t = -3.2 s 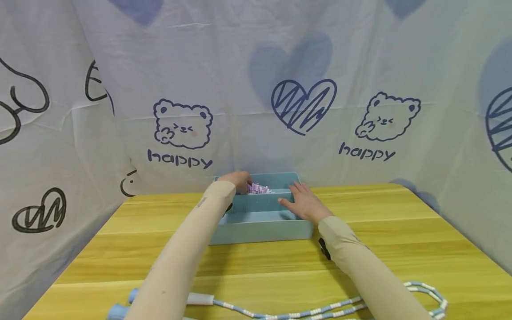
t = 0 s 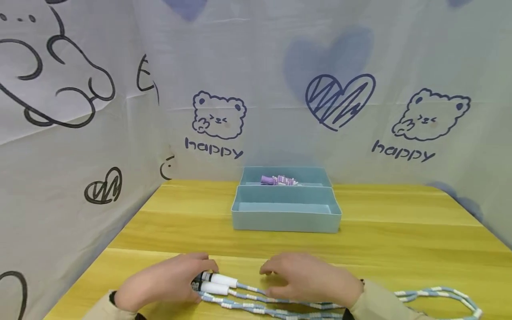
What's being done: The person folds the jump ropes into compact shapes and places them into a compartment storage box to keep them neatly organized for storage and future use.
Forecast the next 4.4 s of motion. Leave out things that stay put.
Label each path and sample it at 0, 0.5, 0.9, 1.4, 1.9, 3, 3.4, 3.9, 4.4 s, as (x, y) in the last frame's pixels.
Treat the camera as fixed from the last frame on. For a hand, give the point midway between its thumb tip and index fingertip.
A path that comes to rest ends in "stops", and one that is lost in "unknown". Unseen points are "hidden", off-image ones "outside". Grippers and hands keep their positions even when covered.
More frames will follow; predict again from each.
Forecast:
blue and white beaded jump rope: (236, 290) (227, 276) (245, 227) (266, 192) (248, 164) (278, 212) (264, 208) (264, 195) (270, 194)
left hand: (213, 282) (214, 271) (241, 237) (240, 209) (251, 183) (263, 220) (248, 220) (252, 208) (260, 212)
right hand: (260, 274) (249, 287) (261, 231) (304, 191) (312, 183) (284, 208) (264, 220) (273, 217) (262, 223)

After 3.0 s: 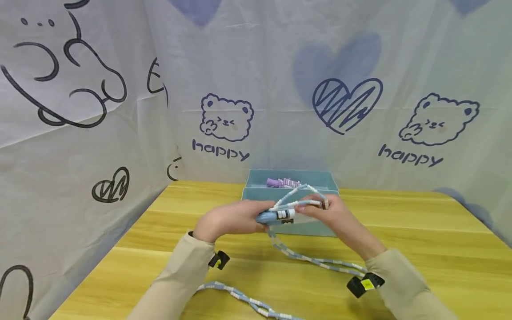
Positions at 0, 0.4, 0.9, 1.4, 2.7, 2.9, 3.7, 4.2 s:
blue and white beaded jump rope: (284, 214) (271, 209) (270, 197) (277, 196) (281, 218) (287, 219) (290, 228) (291, 216)
left hand: (269, 221) (255, 221) (259, 209) (267, 213) (275, 224) (271, 225) (274, 230) (281, 210)
right hand: (291, 209) (271, 220) (280, 218) (269, 224) (284, 214) (294, 205) (320, 194) (317, 209)

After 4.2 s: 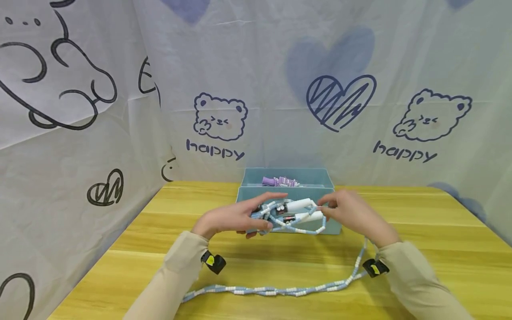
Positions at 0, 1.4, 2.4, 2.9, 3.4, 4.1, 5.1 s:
left hand: (276, 209) (278, 222) (273, 220) (272, 220) (275, 214) (276, 205) (277, 214)
right hand: (313, 207) (283, 213) (290, 206) (310, 205) (323, 194) (310, 217) (278, 227)

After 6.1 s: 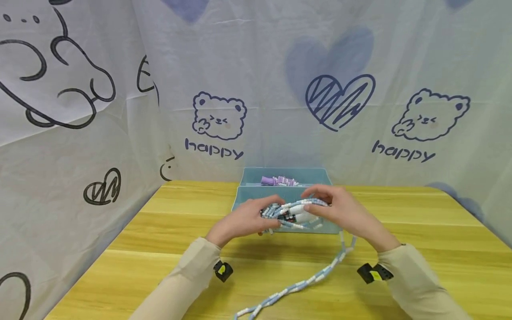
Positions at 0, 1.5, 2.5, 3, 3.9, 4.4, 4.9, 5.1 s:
blue and white beaded jump rope: (286, 215) (286, 200) (284, 218) (288, 216) (293, 217) (280, 201) (284, 208) (281, 214)
left hand: (281, 212) (281, 199) (290, 218) (287, 215) (289, 208) (279, 197) (281, 203) (282, 209)
right hand: (299, 200) (297, 240) (285, 216) (297, 205) (317, 198) (299, 226) (289, 242) (284, 224)

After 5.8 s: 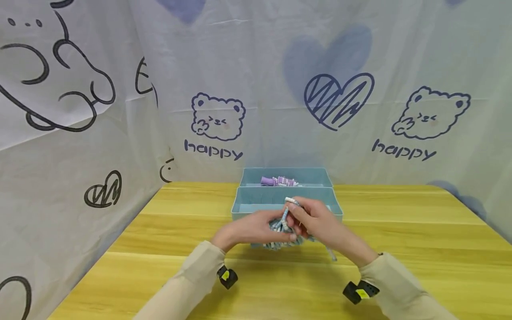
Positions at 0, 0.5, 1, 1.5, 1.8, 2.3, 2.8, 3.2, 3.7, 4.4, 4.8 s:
blue and white beaded jump rope: (282, 229) (284, 225) (296, 222) (299, 218) (287, 201) (280, 193) (277, 204) (277, 205) (278, 204) (276, 202) (280, 204)
left hand: (292, 220) (291, 215) (293, 212) (296, 209) (286, 194) (276, 186) stops
right hand: (286, 211) (286, 214) (308, 198) (314, 204) (309, 199) (294, 199) (299, 192) (300, 191) (306, 185) (300, 178) (300, 181)

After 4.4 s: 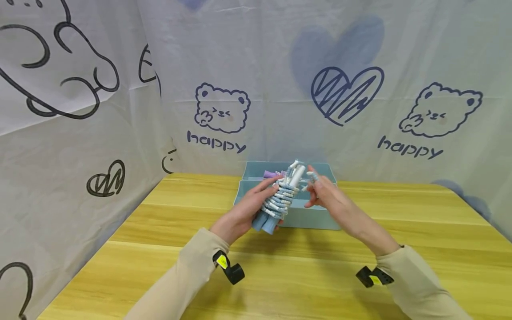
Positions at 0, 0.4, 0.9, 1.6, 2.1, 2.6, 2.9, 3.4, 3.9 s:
blue and white beaded jump rope: (281, 197) (284, 200) (287, 199) (289, 186) (291, 183) (290, 186) (290, 187) (279, 190) (277, 187)
left hand: (277, 179) (280, 180) (282, 180) (285, 180) (288, 182) (291, 188) (289, 187) (271, 174) (264, 173)
right hand: (306, 174) (306, 176) (308, 182) (305, 183) (307, 182) (303, 188) (308, 192) (305, 198) (279, 209)

